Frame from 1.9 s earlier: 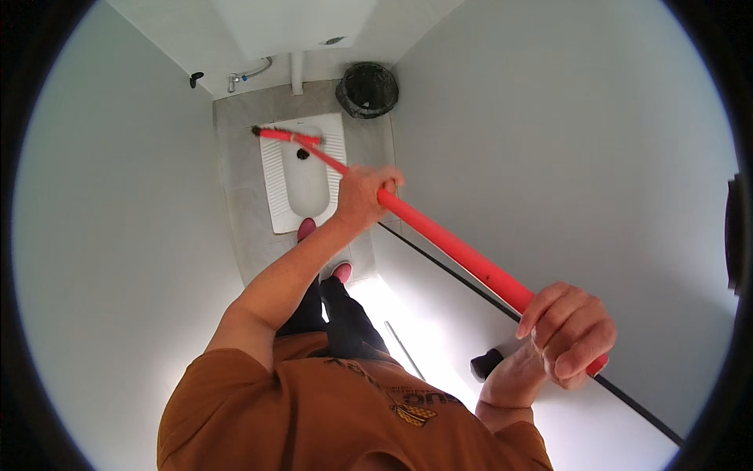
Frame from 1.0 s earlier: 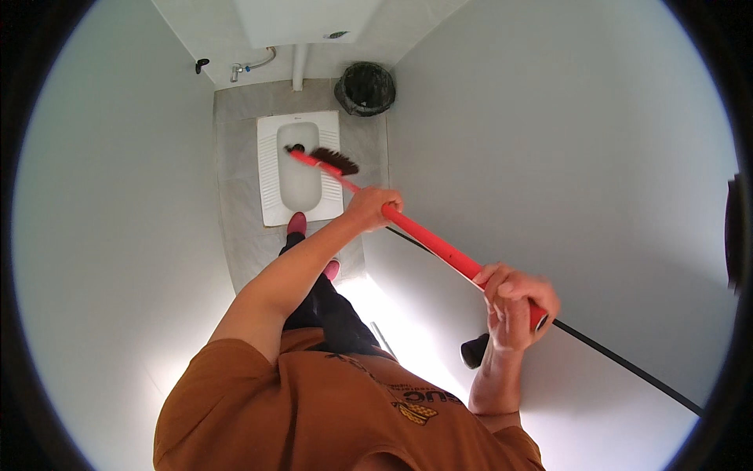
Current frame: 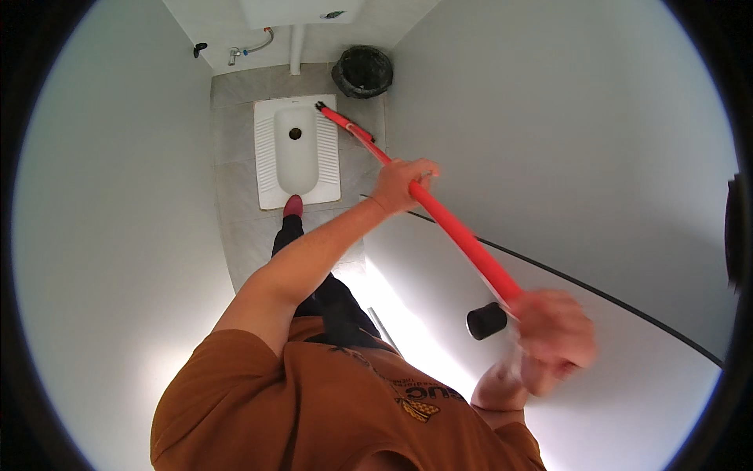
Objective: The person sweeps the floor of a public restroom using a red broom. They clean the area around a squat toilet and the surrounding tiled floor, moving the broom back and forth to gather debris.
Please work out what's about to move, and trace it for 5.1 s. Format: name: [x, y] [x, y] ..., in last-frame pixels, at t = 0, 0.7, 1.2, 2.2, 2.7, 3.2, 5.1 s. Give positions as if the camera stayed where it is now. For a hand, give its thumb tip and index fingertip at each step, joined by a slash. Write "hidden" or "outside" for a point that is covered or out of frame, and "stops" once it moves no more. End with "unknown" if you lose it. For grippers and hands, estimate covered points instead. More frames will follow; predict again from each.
red broom: [426, 200] [432, 238] [447, 255] [418, 256] [376, 245] [370, 241] [373, 284]
left hand: [429, 183]/[432, 176] [426, 230]/[433, 217] [444, 236]/[447, 230] [397, 226]/[398, 219] [377, 211]/[379, 208] [373, 210]/[375, 208] [372, 262]/[375, 258]
right hand: [524, 338]/[524, 352] [539, 338]/[539, 336] [523, 375]/[523, 387] [553, 332]/[559, 340] [492, 368]/[491, 380] [469, 363]/[468, 370] [495, 369]/[492, 377]

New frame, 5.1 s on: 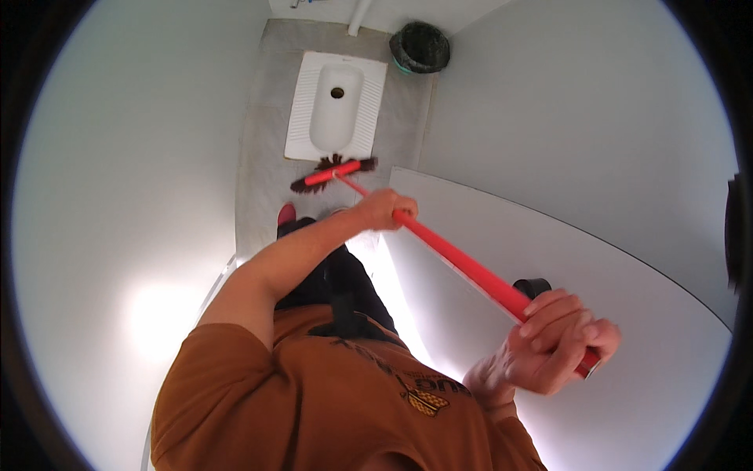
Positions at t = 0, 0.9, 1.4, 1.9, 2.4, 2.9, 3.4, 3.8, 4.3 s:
red broom: [414, 227] [389, 128] [377, 122] [380, 98] [372, 74] [364, 48] [319, 44] [357, 48] [360, 41]
left hand: [401, 222]/[407, 218] [405, 145]/[409, 134] [385, 140]/[390, 136] [385, 124]/[388, 122] [380, 104]/[382, 100] [377, 91]/[379, 86] [334, 78]/[335, 74] [377, 95]/[379, 87] [381, 81]/[384, 78]
right hand: [576, 324]/[586, 322] [487, 206]/[488, 228] [437, 139]/[411, 112] [434, 106]/[403, 78] [428, 61]/[402, 36] outside [467, 16]/[450, 2] unknown

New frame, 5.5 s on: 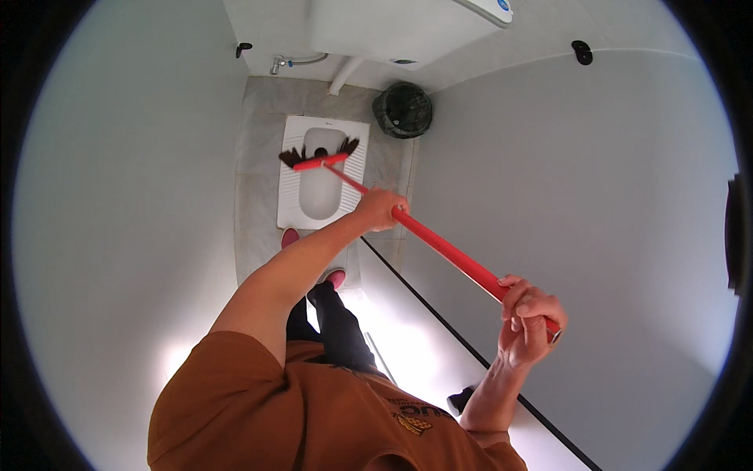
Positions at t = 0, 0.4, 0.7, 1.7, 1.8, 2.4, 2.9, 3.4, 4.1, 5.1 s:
red broom: [409, 223] [419, 208] [429, 247] [390, 225] [396, 224] [381, 224] [422, 213] [423, 209] [412, 193] [408, 185]
left hand: [400, 222]/[403, 215] [412, 199]/[413, 192] [420, 238]/[425, 232] [390, 208]/[394, 203] [390, 210]/[394, 204] [374, 213]/[379, 204] outside outside outside outside
right hand: [529, 304]/[519, 314] [510, 317]/[506, 327] [562, 336]/[574, 335] [482, 308]/[481, 311] [483, 306]/[482, 309] [434, 292]/[421, 292] [466, 251]/[461, 256] [456, 253]/[451, 257] [463, 239]/[458, 243] [466, 226]/[464, 230]

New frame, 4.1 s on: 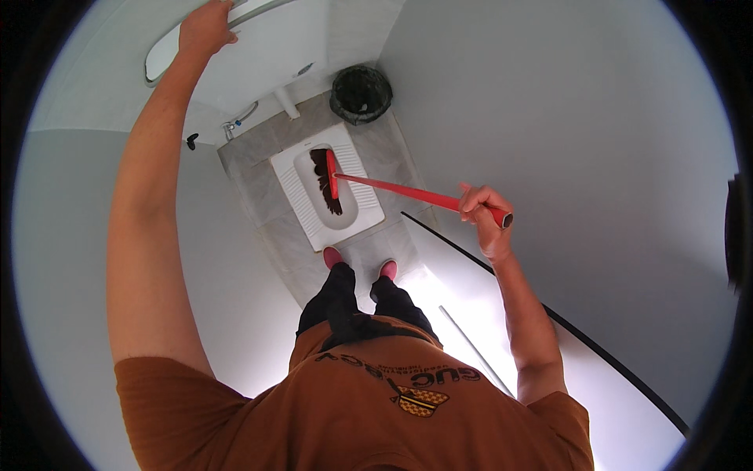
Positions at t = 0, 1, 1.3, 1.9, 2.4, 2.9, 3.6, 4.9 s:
red broom: [406, 191] [401, 184] [411, 194] [498, 226] [470, 224] [410, 200] [396, 193] [414, 216]
left hand: [227, 36]/[230, 2] [228, 20]/outside [367, 174]/[374, 138] [496, 218]/[509, 202] [459, 203]/[466, 194] [414, 178]/[418, 170] [398, 182]/[396, 174] [420, 210]/[420, 200]
right hand: [473, 205]/[471, 211] [472, 190]/[471, 196] [460, 201]/[458, 206] [645, 315]/[647, 321] [604, 284]/[602, 293] [471, 291]/[466, 301] [501, 255]/[490, 258] [557, 278]/[553, 276]

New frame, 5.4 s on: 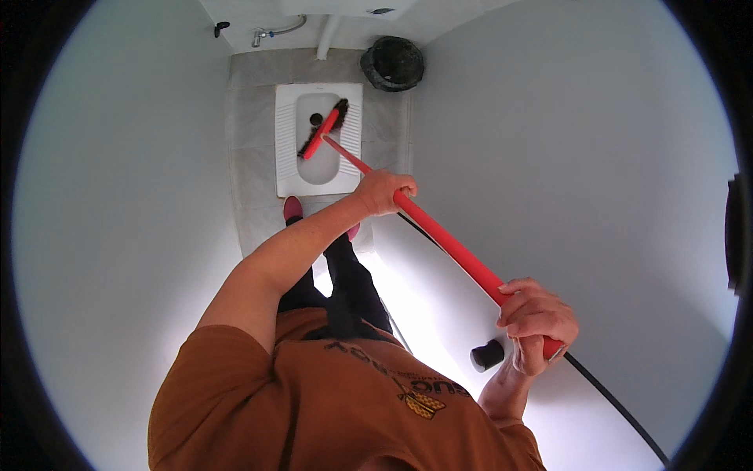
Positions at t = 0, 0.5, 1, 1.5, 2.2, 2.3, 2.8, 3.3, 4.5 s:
red broom: [411, 208] [413, 221] [394, 207] [469, 220] [439, 212] [421, 195] [378, 197] [326, 241] [391, 346]
left hand: [405, 200]/[409, 193] [403, 209]/[406, 205] [386, 199]/[390, 194] [461, 217]/[464, 210] [438, 197]/[441, 192] [422, 184]/[424, 178] [383, 184]/[384, 177] [334, 216]/[335, 209] [386, 299]/[388, 296]
right hand: [522, 329]/[519, 332] [494, 311]/[489, 323] [452, 298]/[439, 299] [598, 341]/[596, 340] [547, 331]/[536, 338] [550, 298]/[534, 307] [512, 319]/[503, 322] [464, 324]/[459, 329] [452, 419]/[442, 428]

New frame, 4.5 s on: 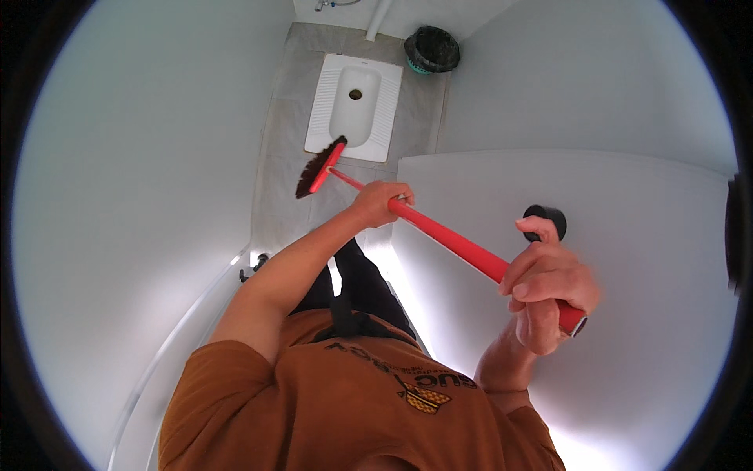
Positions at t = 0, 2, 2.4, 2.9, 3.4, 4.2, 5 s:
red broom: [408, 213] [393, 390] [387, 411] [425, 430] [419, 449] [430, 468] [422, 456]
left hand: [404, 207]/[406, 201] [387, 356]/[391, 354] [386, 379]/[389, 379] [418, 400]/[423, 400] [412, 420]/[416, 418] [434, 430]/[438, 431] [426, 415]/[432, 413]
right hand: [533, 282]/[520, 293] outside outside outside outside outside outside

